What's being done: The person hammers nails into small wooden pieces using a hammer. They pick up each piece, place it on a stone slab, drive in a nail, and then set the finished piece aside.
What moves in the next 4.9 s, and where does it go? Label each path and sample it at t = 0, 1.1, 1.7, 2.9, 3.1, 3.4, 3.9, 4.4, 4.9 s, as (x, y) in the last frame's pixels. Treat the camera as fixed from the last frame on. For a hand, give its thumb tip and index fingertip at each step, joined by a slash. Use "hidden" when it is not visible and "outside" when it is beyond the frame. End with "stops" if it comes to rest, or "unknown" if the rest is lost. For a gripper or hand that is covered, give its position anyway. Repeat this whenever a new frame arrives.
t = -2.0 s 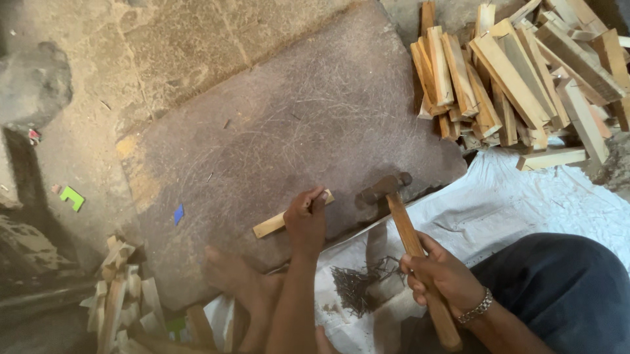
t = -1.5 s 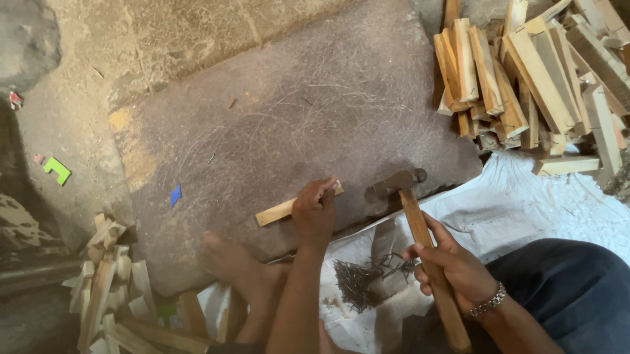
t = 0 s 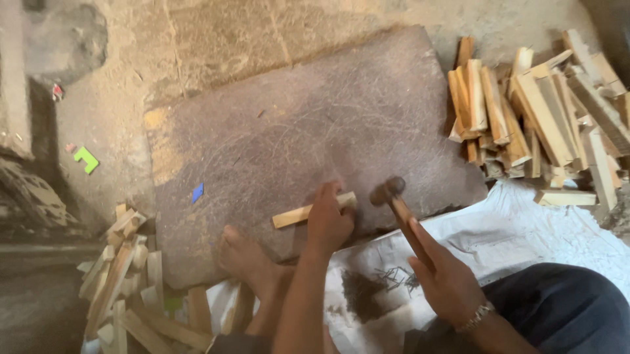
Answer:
ball-peen hammer with wooden handle: (413, 236) (412, 213) (426, 245) (426, 244) (427, 243) (428, 242) (424, 242) (415, 227) (397, 211)
yellowish wooden strip: (310, 211) (336, 212) (336, 212) (336, 212) (336, 212) (332, 210) (321, 211) (313, 214) (313, 215)
left hand: (350, 204)/(337, 180) (378, 301)/(378, 291) (367, 294)/(368, 285) (364, 282)/(368, 272) (353, 244)/(353, 239) (354, 189)/(353, 186) (352, 189)/(351, 186) (353, 194)/(340, 174) (352, 193)/(328, 164)
right hand: (413, 264)/(419, 224) (412, 246)/(424, 205) (418, 265)/(427, 224) (419, 265)/(426, 225) (419, 264)/(427, 224) (421, 263)/(428, 223) (417, 263)/(425, 222) (413, 255)/(420, 211) (398, 237)/(397, 196)

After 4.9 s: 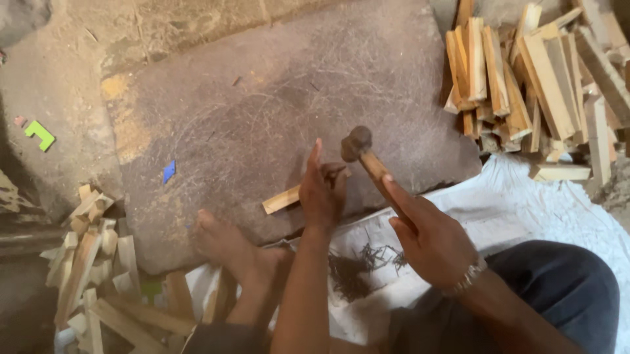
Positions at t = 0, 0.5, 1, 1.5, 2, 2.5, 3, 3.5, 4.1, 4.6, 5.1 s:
ball-peen hammer with wooden handle: (392, 192) (387, 196) (420, 233) (422, 228) (428, 215) (428, 215) (427, 243) (429, 241) (426, 239) (429, 238) (428, 233)
yellowish wooden strip: (299, 194) (297, 191) (328, 159) (470, 58) stops
pale wooden strip: hidden hidden hidden hidden hidden hidden (284, 206) (328, 182) (321, 177) (328, 183) (321, 192)
left hand: (342, 169)/(315, 138) (330, 175)/(305, 143) (321, 178)/(321, 163) (458, 88)/(439, 75) (143, 270)/(116, 254) (125, 282)/(105, 260) (210, 231)/(219, 208) (284, 200)/(294, 211) (279, 188)/(274, 197) (318, 192)/(315, 175) (368, 281)/(367, 274)
right hand: (392, 220)/(392, 176) (390, 228)/(390, 188) (411, 248)/(417, 209) (414, 248)/(420, 209) (422, 229)/(430, 195) (417, 228)/(424, 189) (415, 251)/(426, 214) (416, 249)/(428, 212) (412, 247)/(427, 212) (418, 246)/(431, 210) (412, 245)/(433, 203)

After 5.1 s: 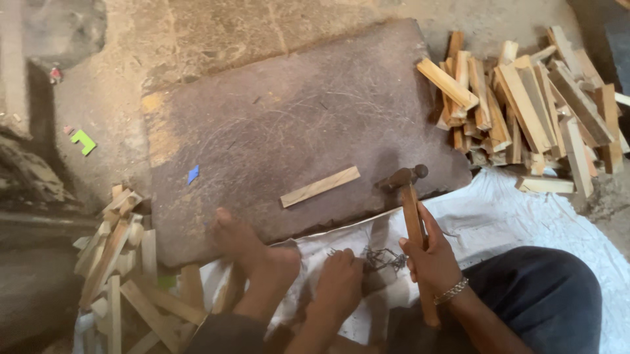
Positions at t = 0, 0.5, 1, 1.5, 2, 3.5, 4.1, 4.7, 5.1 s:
ball-peen hammer with wooden handle: (415, 229) (406, 218) (418, 238) (418, 238) (418, 238) (392, 199) (418, 222) (395, 204) (413, 227)
pale wooden strip: (320, 187) (320, 187) (320, 187) (319, 190) (315, 189) (307, 186) (340, 168) (322, 189) (322, 189)
left hand: (362, 277)/(360, 271) (358, 266)/(363, 260) (349, 218)/(348, 208) (344, 171)/(343, 169) (343, 174)/(344, 170) (340, 178)/(320, 148) (309, 168)/(293, 162) (375, 279)/(375, 270) (367, 265)/(366, 263)
right hand: (400, 240)/(420, 203) (394, 235)/(408, 196) (410, 249)/(418, 214) (410, 248)/(418, 215) (408, 246)/(419, 216) (391, 226)/(398, 188) (407, 242)/(421, 202) (394, 236)/(400, 197) (401, 241)/(415, 202)

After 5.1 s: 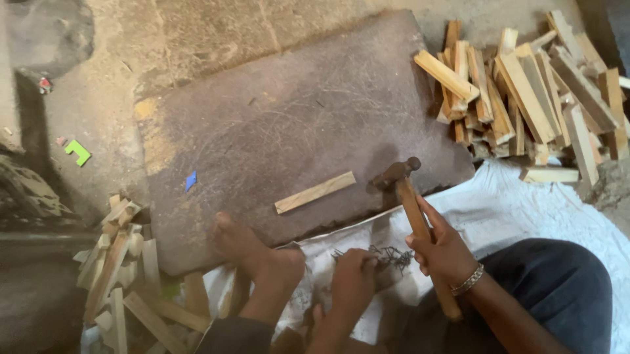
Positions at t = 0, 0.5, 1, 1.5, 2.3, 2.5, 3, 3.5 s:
ball-peen hammer with wooden handle: (418, 224) (418, 226) (418, 225) (418, 227) (386, 199) (384, 188) (381, 202) (413, 227)
pale wooden strip: (315, 193) (315, 193) (327, 190) (320, 185) (308, 188) (307, 187) (306, 191) (340, 172)
left hand: (373, 263)/(372, 261) (368, 250)/(370, 244) (344, 183)/(343, 177) (343, 177)/(344, 172) (348, 180)/(329, 154) (346, 181)/(326, 153) (340, 185)/(321, 151) (317, 194)/(314, 182)
right hand: (406, 238)/(419, 198) (408, 238)/(416, 199) (407, 236)/(417, 201) (408, 238)/(417, 202) (387, 225)/(387, 187) (390, 222)/(385, 180) (384, 229)/(382, 189) (406, 242)/(413, 207)

